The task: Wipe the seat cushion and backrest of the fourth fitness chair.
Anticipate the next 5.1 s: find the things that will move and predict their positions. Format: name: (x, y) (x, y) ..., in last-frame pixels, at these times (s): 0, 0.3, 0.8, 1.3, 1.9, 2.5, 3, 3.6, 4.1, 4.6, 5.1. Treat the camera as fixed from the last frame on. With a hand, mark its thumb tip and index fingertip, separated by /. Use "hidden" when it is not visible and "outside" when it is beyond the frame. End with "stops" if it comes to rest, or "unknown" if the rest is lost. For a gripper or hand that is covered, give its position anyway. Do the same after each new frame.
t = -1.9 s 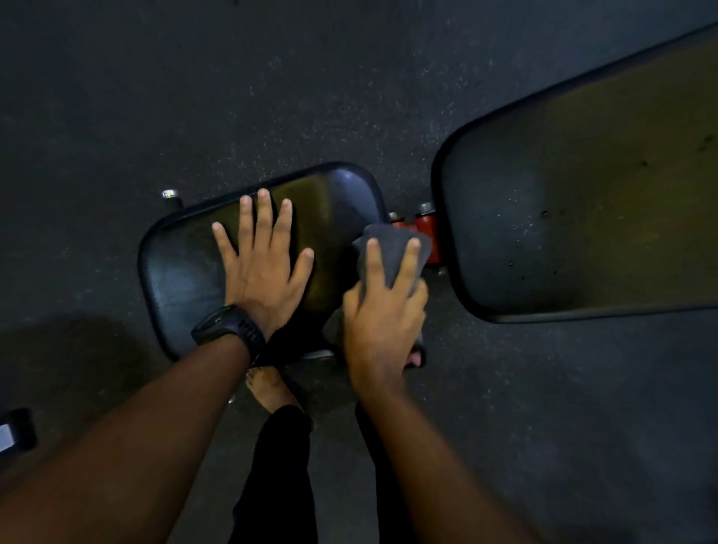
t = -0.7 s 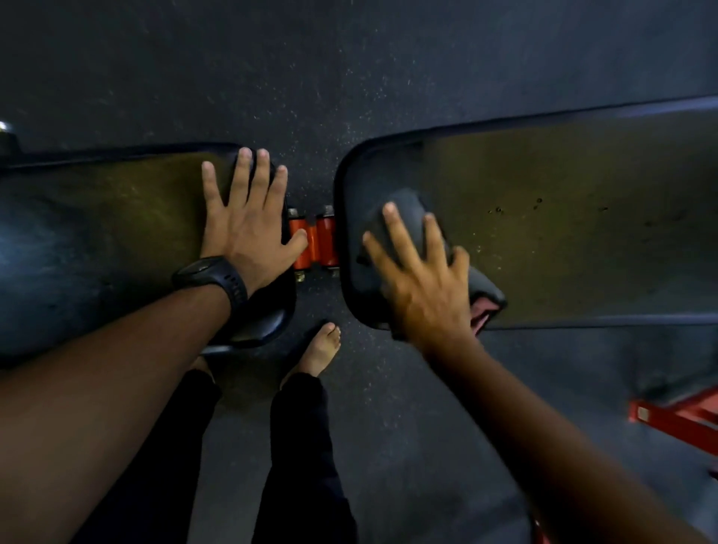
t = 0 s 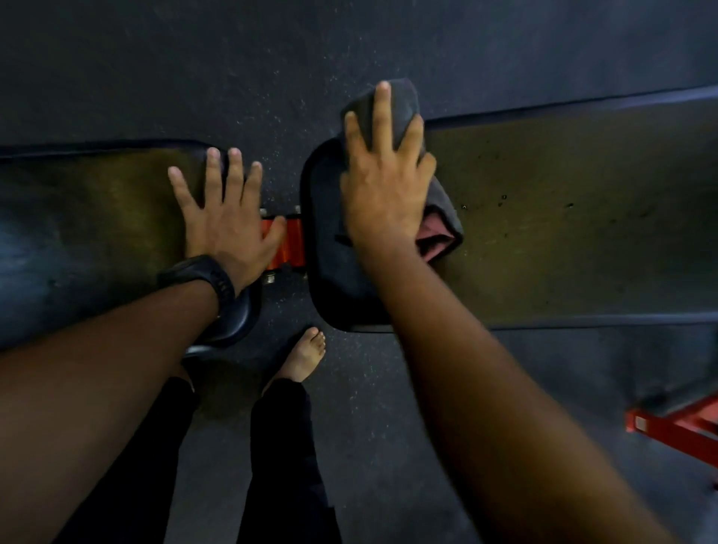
gray cleaning cloth with pink underside: (397, 166) (418, 273) (422, 280) (460, 281) (472, 251) (513, 253) (531, 261) (585, 237) (618, 231) (628, 244) (628, 240)
left hand: (277, 216)/(247, 161) (322, 235)/(308, 183) (334, 245)/(309, 194) (370, 248)/(317, 197) (358, 237)/(322, 195) (368, 228)/(336, 188) (401, 213)/(369, 172) (418, 210)/(393, 164) (439, 187)/(410, 142) (465, 182)/(439, 138) (484, 203)/(463, 157)
right hand: (352, 172)/(356, 109) (390, 297)/(377, 247) (387, 298)/(381, 251) (429, 298)/(423, 253) (439, 275)/(435, 226) (479, 273)/(473, 223) (493, 287)/(491, 233) (540, 257)/(546, 201) (566, 251)/(573, 195) (580, 261)/(587, 214) (579, 269)/(587, 215)

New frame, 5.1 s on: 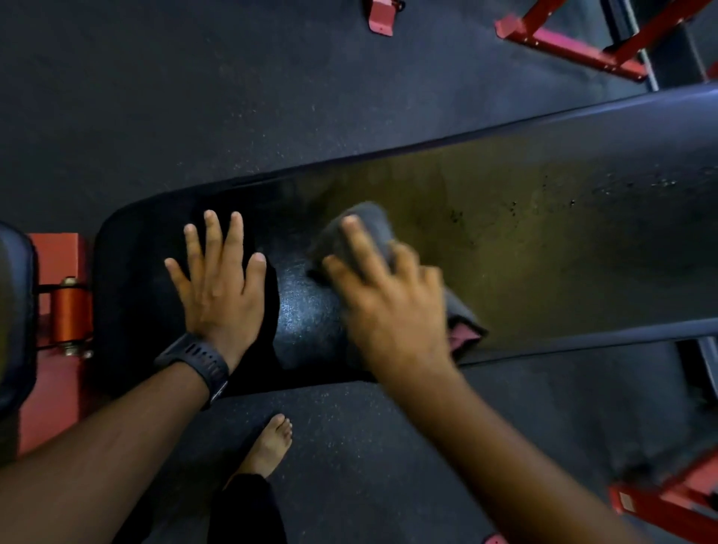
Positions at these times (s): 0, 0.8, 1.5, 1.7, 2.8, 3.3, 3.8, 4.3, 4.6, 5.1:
gray cleaning cloth with pink underside: (384, 280) (430, 204) (401, 270) (486, 242) (580, 207) (586, 253) (634, 234) (662, 238) (627, 170) (671, 147)
left hand: (253, 254)/(229, 214) (295, 263)/(261, 224) (308, 258)/(278, 222) (329, 247)/(297, 210) (403, 235)/(376, 188) (420, 216)/(392, 176) (450, 199)/(419, 159) (476, 195)/(440, 155) (489, 182)/(458, 141) (533, 180)/(500, 140)
right hand: (347, 313)/(334, 258) (374, 215)/(380, 144) (371, 284)/(354, 242) (448, 258)/(445, 202) (533, 208)/(544, 147) (548, 268)/(544, 211) (605, 248)/(592, 202) (626, 269)/(609, 222) (582, 168)/(582, 115) (621, 147)/(626, 86)

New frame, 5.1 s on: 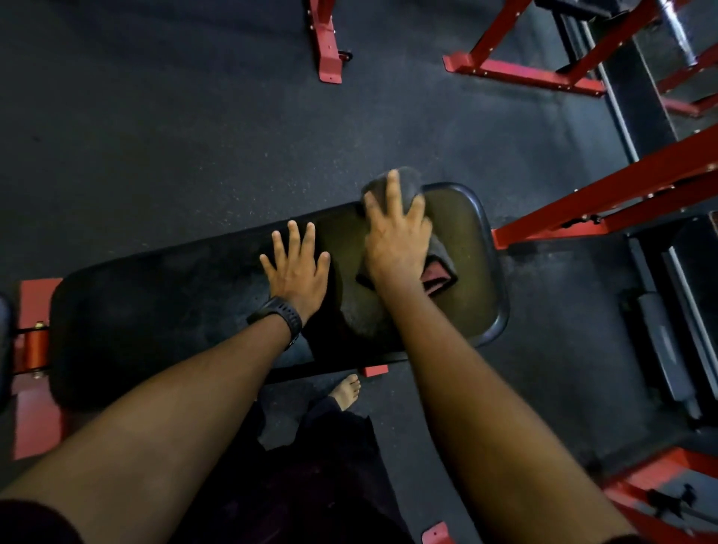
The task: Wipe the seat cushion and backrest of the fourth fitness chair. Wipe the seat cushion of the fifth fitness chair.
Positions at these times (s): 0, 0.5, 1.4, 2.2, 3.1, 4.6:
gray cleaning cloth with pink underside: (404, 230) (436, 226) (445, 252) (435, 251) (453, 233) outside
left hand: (323, 253)/(306, 224) (330, 247)/(313, 218) (353, 236)/(336, 206) (364, 232)/(346, 203) (441, 207)/(429, 197) outside
right hand: (371, 232)/(369, 192) (403, 221)/(404, 184) (423, 265)/(408, 226) (406, 258)/(399, 218) (431, 245)/(472, 200) outside

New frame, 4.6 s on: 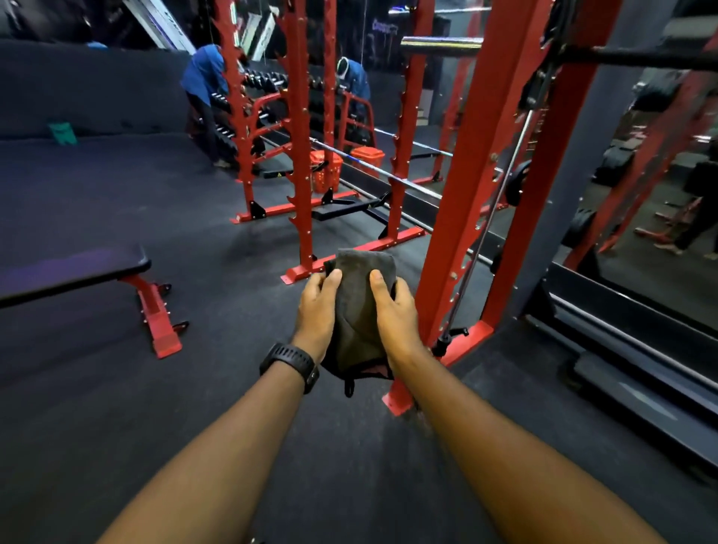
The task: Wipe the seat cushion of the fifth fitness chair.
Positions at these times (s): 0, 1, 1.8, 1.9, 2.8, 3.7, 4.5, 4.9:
gray cleaning cloth with pink underside: (359, 314) (140, 220) outside outside outside outside outside outside
left hand: (338, 269)/(346, 274) (110, 195)/(113, 207) outside outside outside outside outside outside
right hand: (373, 271)/(372, 276) (138, 187)/(136, 202) outside outside outside outside outside outside

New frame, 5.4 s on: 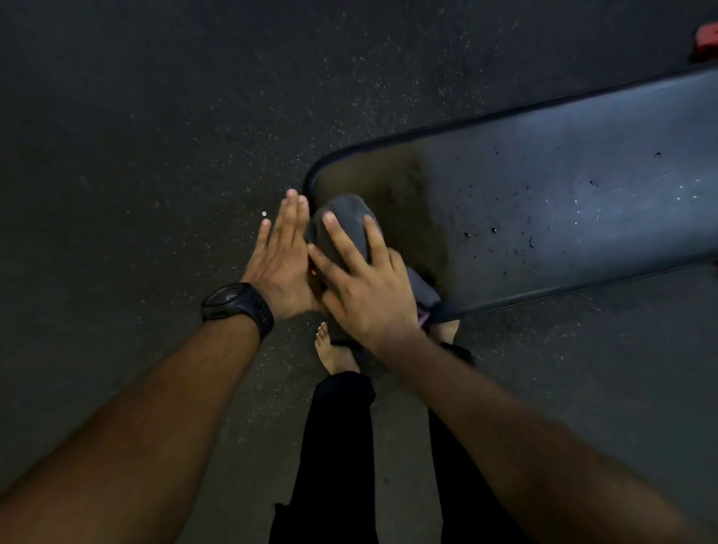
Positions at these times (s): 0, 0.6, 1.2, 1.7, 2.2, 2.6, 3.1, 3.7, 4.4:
gray cleaning cloth with pink underside: (359, 264) (385, 249) (398, 213) (430, 241) (465, 252) (550, 191) (566, 165) (592, 220) (527, 212)
left hand: (342, 297)/(299, 193) (355, 294)/(320, 177) (380, 278)/(330, 181) (369, 232)/(341, 176) (371, 233)/(347, 173) (408, 205)/(373, 156) (414, 192)/(384, 150) (437, 199)/(408, 159) (474, 203)/(443, 161)
right hand: (322, 288)/(313, 244) (348, 267)/(341, 218) (361, 234)/(350, 184) (391, 257)/(386, 207) (427, 267)/(436, 217) (508, 192)/(528, 139) (527, 167)/(547, 112) (550, 212)/(566, 165) (482, 229)/(480, 180)

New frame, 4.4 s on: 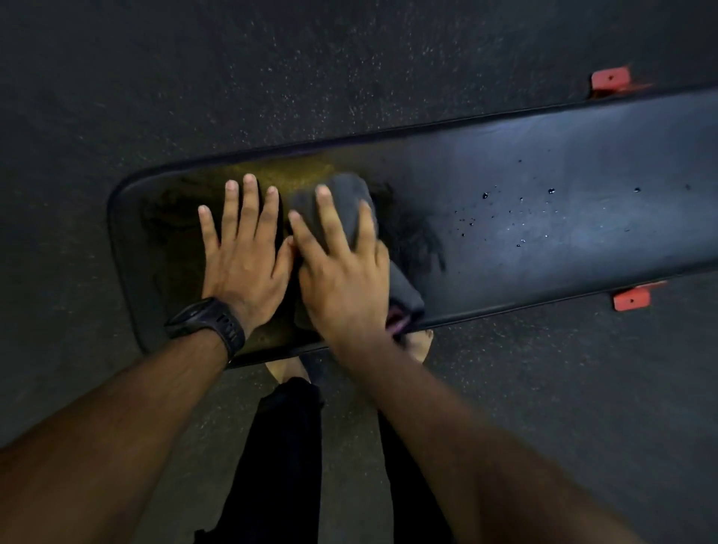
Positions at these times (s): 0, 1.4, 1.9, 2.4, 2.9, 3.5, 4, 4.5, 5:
gray cleaning cloth with pink underside: (348, 249) (474, 215) (528, 168) (541, 150) (536, 145) (598, 166) (611, 139) (598, 129) (585, 144)
left hand: (289, 237)/(266, 190) (357, 200)/(323, 167) (386, 198)/(353, 162) (409, 190)/(371, 157) (453, 184)/(416, 149) (469, 186)/(430, 150) (484, 192)/(447, 154) (500, 183)/(462, 147) (518, 180)/(482, 144)
right hand: (298, 265)/(294, 213) (440, 215)/(446, 166) (492, 167)/(501, 115) (506, 153)/(513, 99) (505, 151)/(507, 100) (565, 159)/(597, 100) (574, 138)/(596, 78) (561, 138)/(574, 76) (548, 163)/(551, 106)

